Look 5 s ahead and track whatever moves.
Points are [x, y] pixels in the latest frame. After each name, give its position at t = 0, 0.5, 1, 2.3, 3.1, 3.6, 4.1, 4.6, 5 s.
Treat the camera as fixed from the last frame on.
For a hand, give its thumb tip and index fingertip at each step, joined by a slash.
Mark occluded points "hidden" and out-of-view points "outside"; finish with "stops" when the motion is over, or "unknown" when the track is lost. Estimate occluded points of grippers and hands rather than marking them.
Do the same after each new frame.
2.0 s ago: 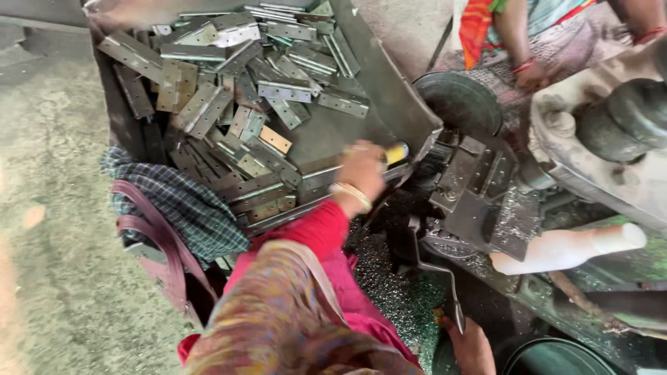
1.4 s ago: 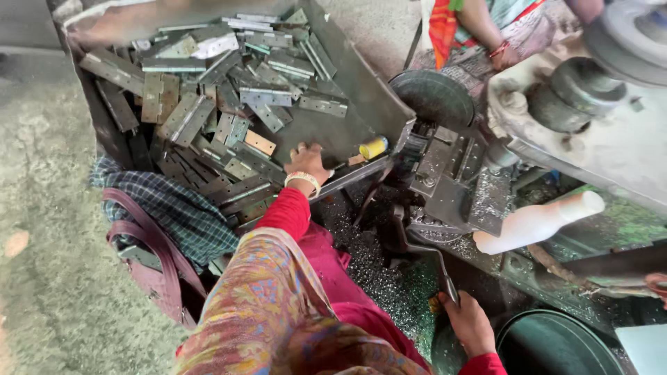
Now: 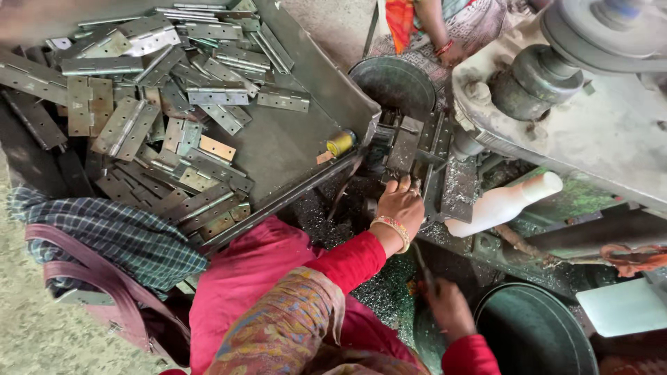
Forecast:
steel hinge: [424, 182] [427, 165] [429, 153] [428, 181] [425, 172] [430, 153] stops
steel hinge: [283, 99] [283, 99] [283, 99] [283, 99] [283, 99] [283, 99] [283, 99] [293, 103] [296, 168]
left hand: [411, 215]/[407, 212] [421, 194]/[417, 188] [416, 190]/[417, 176] [412, 220]/[405, 209] [411, 203]/[406, 202] [422, 189]/[421, 183] [419, 176]/[416, 170] [309, 113]/[297, 101] [298, 161]/[278, 132]
right hand: [425, 288]/[429, 291] [426, 287]/[434, 291] [428, 289]/[430, 294] [427, 268]/[441, 267] [425, 289]/[430, 288] [422, 287]/[428, 288] [423, 293]/[426, 291] [417, 275]/[424, 275] [420, 281]/[430, 283]

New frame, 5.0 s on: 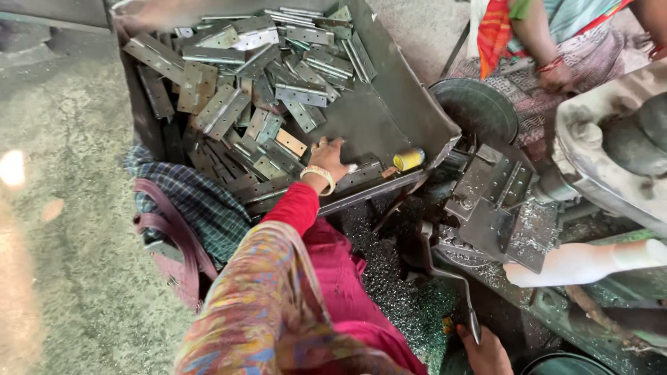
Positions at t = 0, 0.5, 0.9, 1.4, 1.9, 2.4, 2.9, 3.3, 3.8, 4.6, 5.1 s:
bent metal lever handle: [466, 289] [464, 282] [460, 283] [458, 286] [466, 298] [461, 290] [462, 290] [459, 291] [471, 290] [470, 292] [480, 300]
steel hinge: [511, 184] [511, 184] [511, 184] [511, 184] [511, 184] [514, 174] [517, 167] [520, 157] hidden hidden hidden
steel hinge: [356, 175] [362, 166] [364, 154] [460, 198] [482, 227] [486, 214] [486, 211] [493, 200] [504, 186] [504, 182] [519, 210]
left hand: [360, 168]/[347, 137] [363, 176]/[344, 148] [359, 168]/[350, 155] [444, 218]/[465, 201] [470, 257]/[492, 243] [476, 249]/[465, 241] [462, 243]/[463, 231] [474, 230]/[472, 220] [483, 213]/[477, 211] [477, 221]/[488, 197] [521, 234]/[522, 231]
right hand: [459, 320]/[471, 325] [460, 318]/[468, 330] [455, 318]/[463, 323] [451, 319]/[460, 323] [462, 315]/[474, 321] [460, 327]/[468, 330] [461, 325]/[469, 330] [455, 324]/[461, 330] [470, 328]/[474, 333] [470, 326]/[490, 329] [471, 313]/[488, 316]

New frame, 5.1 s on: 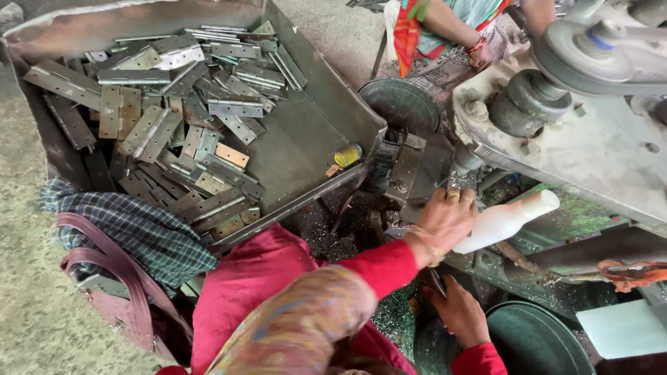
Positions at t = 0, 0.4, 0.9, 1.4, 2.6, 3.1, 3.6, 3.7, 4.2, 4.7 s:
bent metal lever handle: [434, 275] [432, 268] [423, 271] [430, 269] [426, 272] [430, 271] [436, 273] [433, 271] [423, 267] [425, 268]
steel hinge: [450, 187] [428, 201] [428, 193] [433, 177] [439, 166] stops
steel hinge: [236, 107] [236, 107] [236, 107] [236, 107] [236, 107] [236, 107] [295, 140] [306, 146] [403, 182] [424, 204]
left hand: [456, 209]/[456, 206] [407, 231]/[405, 217] [411, 222]/[409, 215] [422, 207]/[419, 205] [430, 189]/[423, 179] [296, 141]/[295, 136] [285, 139]/[284, 137] [294, 148]/[295, 145] [398, 197]/[398, 190] [418, 236]/[408, 221]
right hand: [428, 289]/[443, 288] [427, 285]/[445, 285] [428, 304]/[435, 308] [430, 303]/[436, 304] [427, 306]/[439, 313] [421, 289]/[429, 293] [431, 297]/[442, 300] [432, 296]/[443, 298] [423, 291]/[436, 297] [421, 290]/[439, 298]

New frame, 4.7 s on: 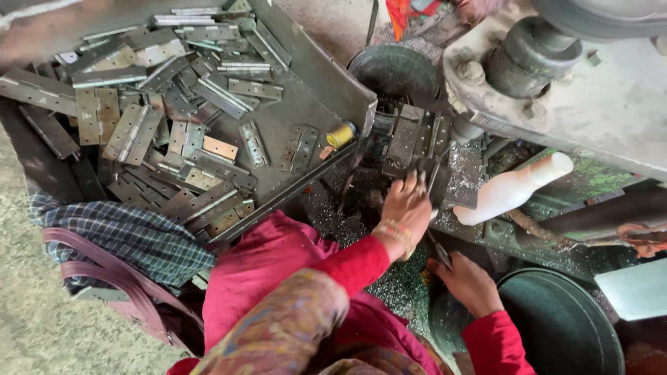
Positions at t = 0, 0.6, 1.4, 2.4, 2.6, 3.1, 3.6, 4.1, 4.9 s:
bent metal lever handle: [434, 242] [425, 248] [426, 246] [447, 247] [439, 239] [431, 243] [440, 238] [428, 244] [434, 241]
steel hinge: [432, 136] [438, 121] hidden hidden hidden hidden hidden hidden hidden
steel hinge: [427, 177] [425, 167] [438, 144] [457, 162] [427, 176] [429, 167] [437, 143] [439, 130] [437, 137]
left hand: [424, 211]/[412, 195] [415, 196]/[413, 181] [428, 176]/[424, 173] [461, 170]/[456, 160] [430, 203]/[414, 197] [424, 202]/[416, 187] [429, 181]/[425, 179] [430, 162]/[425, 162] [314, 151]/[286, 130]
right hand: [431, 264]/[450, 270] [429, 275]/[441, 280] [437, 281]/[441, 281] [440, 262]/[455, 256] [438, 259]/[455, 258] [439, 273]/[447, 266] [440, 270]/[449, 265] [439, 272]/[448, 276] [440, 271]/[454, 276]

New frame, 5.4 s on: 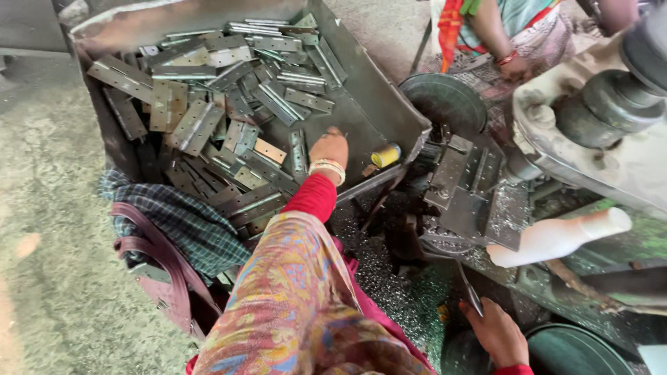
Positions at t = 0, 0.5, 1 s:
dark steel hinge: [333, 140] [339, 148] [317, 147]
left hand: [340, 135]/[334, 134] [346, 158]/[337, 153] [320, 146]/[316, 147]
right hand: [464, 304]/[479, 309] [458, 303]/[473, 311] [453, 296]/[468, 305]

